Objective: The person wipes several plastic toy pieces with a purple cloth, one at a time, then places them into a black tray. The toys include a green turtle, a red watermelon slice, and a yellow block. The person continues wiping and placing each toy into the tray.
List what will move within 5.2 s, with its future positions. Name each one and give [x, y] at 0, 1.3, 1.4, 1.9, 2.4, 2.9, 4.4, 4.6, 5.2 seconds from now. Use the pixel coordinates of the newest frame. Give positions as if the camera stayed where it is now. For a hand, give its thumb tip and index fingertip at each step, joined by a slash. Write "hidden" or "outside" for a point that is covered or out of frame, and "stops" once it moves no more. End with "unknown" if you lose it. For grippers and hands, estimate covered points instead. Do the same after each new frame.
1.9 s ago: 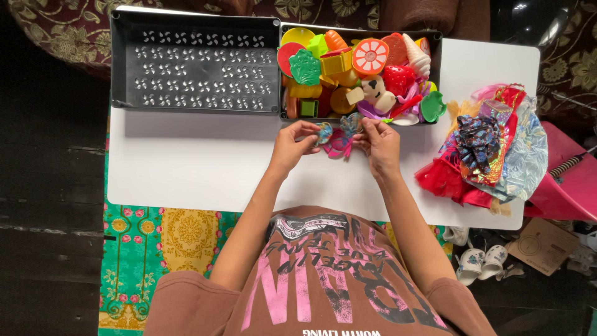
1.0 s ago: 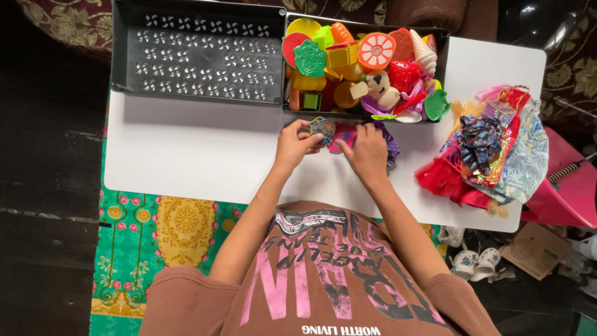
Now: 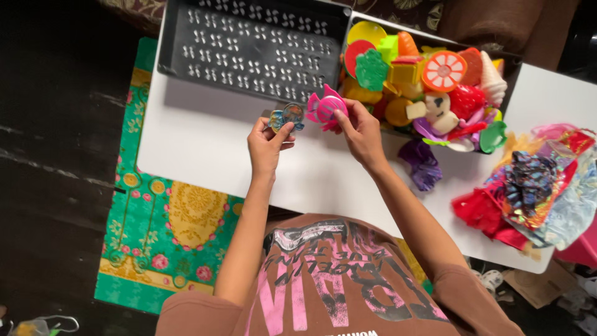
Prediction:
pink toy fish: [327, 109] [334, 43] [331, 45] [331, 45] [331, 45] [328, 39] [316, 32] [273, 28] [273, 28]
flat blue and yellow toy piece: [279, 119] [254, 60] [258, 64] [249, 56] [246, 55] [264, 51] [263, 21] [266, 20] [233, 14]
flat grey-blue toy piece: [293, 115] [247, 42] [250, 45] [257, 31] outside stops
left hand: [291, 124]/[283, 126] [273, 81]/[263, 57] [277, 85]/[269, 59] [268, 74]/[259, 53] [266, 77]/[256, 56] [273, 70]/[273, 47] [279, 52]/[281, 38] [278, 55]/[277, 38] [284, 62]/[286, 49]
right hand: [337, 112]/[336, 105] [316, 65]/[315, 54] [296, 76]/[297, 68] [291, 71]/[303, 56] [300, 51]/[299, 43] [311, 56]/[314, 42] [304, 63]/[310, 43] [297, 70]/[299, 47] [352, 86]/[362, 68]

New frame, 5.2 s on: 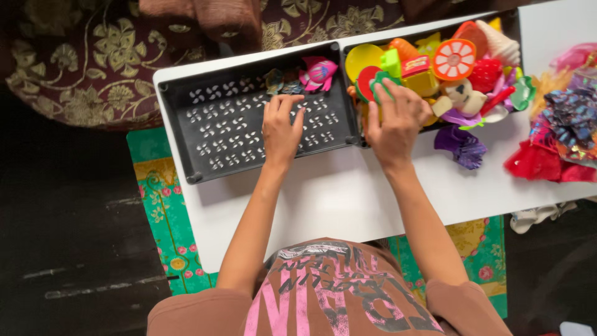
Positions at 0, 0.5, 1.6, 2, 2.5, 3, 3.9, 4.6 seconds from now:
green leaf-shaped plastic toy: [382, 84] [382, 84] [382, 84] [372, 142] [406, 192] [393, 198] [392, 191] [306, 146]
left hand: [302, 109]/[300, 98] [343, 122]/[339, 113] [348, 107]/[331, 78] [344, 104]/[330, 84] [367, 144]/[369, 135] [356, 148]/[360, 128] [362, 146]/[366, 138] [295, 103]/[300, 92]
right hand: [374, 105]/[378, 86] [418, 116]/[421, 105] [395, 133]/[397, 118] [403, 133]/[410, 114] [399, 134]/[390, 127] [389, 173]/[372, 162] [391, 145]/[386, 147] [352, 73]/[353, 72]

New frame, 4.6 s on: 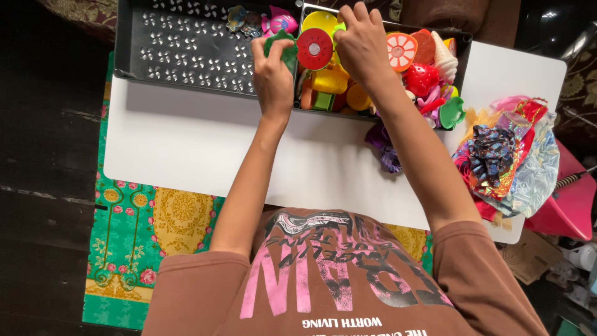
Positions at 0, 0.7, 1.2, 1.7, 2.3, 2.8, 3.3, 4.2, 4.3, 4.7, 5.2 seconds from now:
green leaf-shaped plastic toy: [283, 49] [300, 20] [320, 106] [339, 130] [347, 114] [342, 120] [340, 115] [345, 132] [342, 131] [342, 139] [340, 129]
purple cloth: [384, 149] [384, 149] [384, 149] [378, 127] [357, 126] [372, 112] [357, 125] [356, 122] [362, 118] [356, 125] [359, 124]
left hand: [281, 48]/[289, 36] [326, 66]/[302, 21] [317, 114]/[308, 87] [327, 128]/[333, 112] [330, 123]/[340, 111] [331, 121]/[339, 109] [329, 120]/[339, 108] [332, 123]/[344, 113] [333, 123]/[345, 114] [335, 126]/[346, 119] [333, 124]/[344, 114]
right hand: [342, 40]/[344, 40] [417, 74]/[418, 73] [393, 131]/[399, 130] [372, 142]/[372, 127] [351, 139]/[345, 121] [358, 134]/[354, 112] [354, 136]/[348, 116] [350, 139]/[343, 118] [353, 137]/[348, 115] [352, 141]/[344, 119] [357, 138]/[349, 115]

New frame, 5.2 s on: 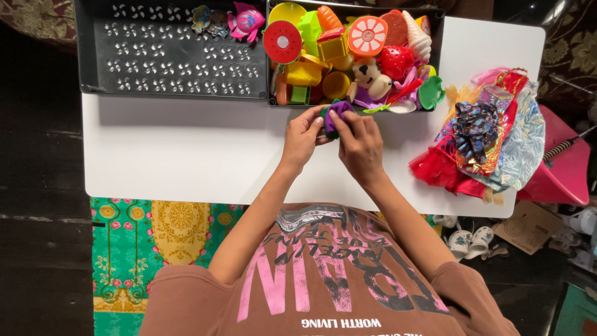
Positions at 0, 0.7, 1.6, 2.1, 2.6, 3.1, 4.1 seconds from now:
green leaf-shaped plastic toy: [328, 122] [331, 129] [332, 123] [331, 106] [327, 121] [331, 116] [317, 120]
purple cloth: [339, 115] [340, 117] [344, 108] [331, 118] [334, 113] [352, 103] [331, 118]
left hand: [321, 118]/[332, 107] [325, 122]/[334, 113] [323, 119]/[331, 107] [316, 115]/[324, 102] [320, 118]/[328, 105] [317, 116]/[326, 104] [301, 105]/[333, 99]
right hand: [345, 130]/[335, 108] [345, 132]/[336, 111] [344, 129]/[336, 107] [339, 132]/[328, 110] [339, 131]/[328, 108] [355, 116]/[349, 94] [336, 136]/[324, 115]

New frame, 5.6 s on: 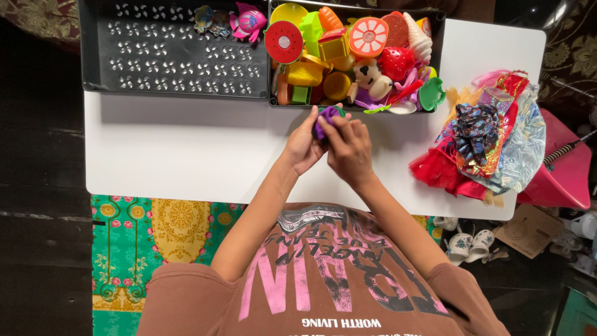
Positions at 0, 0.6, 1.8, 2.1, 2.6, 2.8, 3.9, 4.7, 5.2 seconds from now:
green leaf-shaped plastic toy: [336, 115] [339, 119] [325, 107] [332, 117] [332, 119] [334, 122] [322, 122] [326, 117] [336, 125]
purple cloth: [326, 120] [352, 136] [330, 119] [352, 137] [352, 149] [359, 136] [356, 135] [338, 122] [350, 138]
left hand: [312, 105]/[340, 107] [333, 115]/[328, 106] [308, 107]/[329, 105] [331, 120]/[335, 112] [338, 120]/[323, 114] [341, 126]/[328, 117] [316, 112]/[317, 104] [317, 112]/[326, 105] [326, 114]/[328, 110]
right hand: [330, 138]/[321, 117] [352, 122]/[346, 106] [338, 135]/[327, 111] [351, 120]/[342, 105] [355, 127]/[343, 114] [364, 116]/[352, 120] [351, 122]/[348, 125] [339, 136]/[332, 114] [346, 118]/[339, 111]

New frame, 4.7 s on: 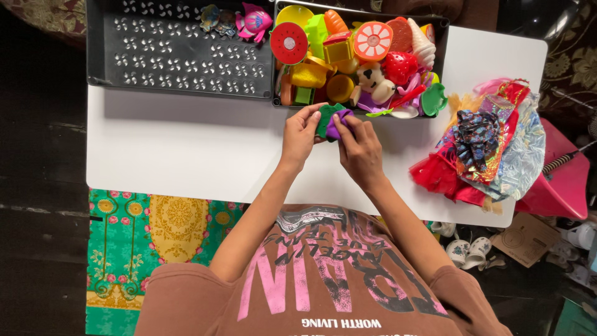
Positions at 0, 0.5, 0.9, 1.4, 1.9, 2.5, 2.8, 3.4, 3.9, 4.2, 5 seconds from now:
green leaf-shaped plastic toy: [327, 118] [337, 126] [326, 114] [327, 135] [326, 121] [327, 128] [322, 120] [328, 125] [327, 124] [324, 129] [325, 124]
purple cloth: [340, 122] [351, 139] [321, 128] [333, 116] [341, 111] [333, 118] [332, 126] [345, 113] [342, 112] [333, 118] [341, 113]
left hand: [319, 112]/[328, 106] [327, 115]/[330, 110] [305, 108]/[338, 111] [313, 110]/[339, 114] [314, 103]/[343, 109] [323, 111]/[344, 105] [306, 106]/[343, 106] [314, 111]/[332, 119] [310, 109]/[330, 114] [313, 107]/[346, 111] [304, 102]/[337, 106]
right hand: [340, 136]/[333, 115] [348, 119]/[341, 112] [325, 141]/[318, 119] [336, 134]/[330, 110] [338, 130]/[337, 106] [336, 133]/[331, 113] [334, 138]/[329, 116] [345, 126]/[341, 106] [341, 131]/[336, 104] [335, 135]/[329, 112] [337, 132]/[332, 109]

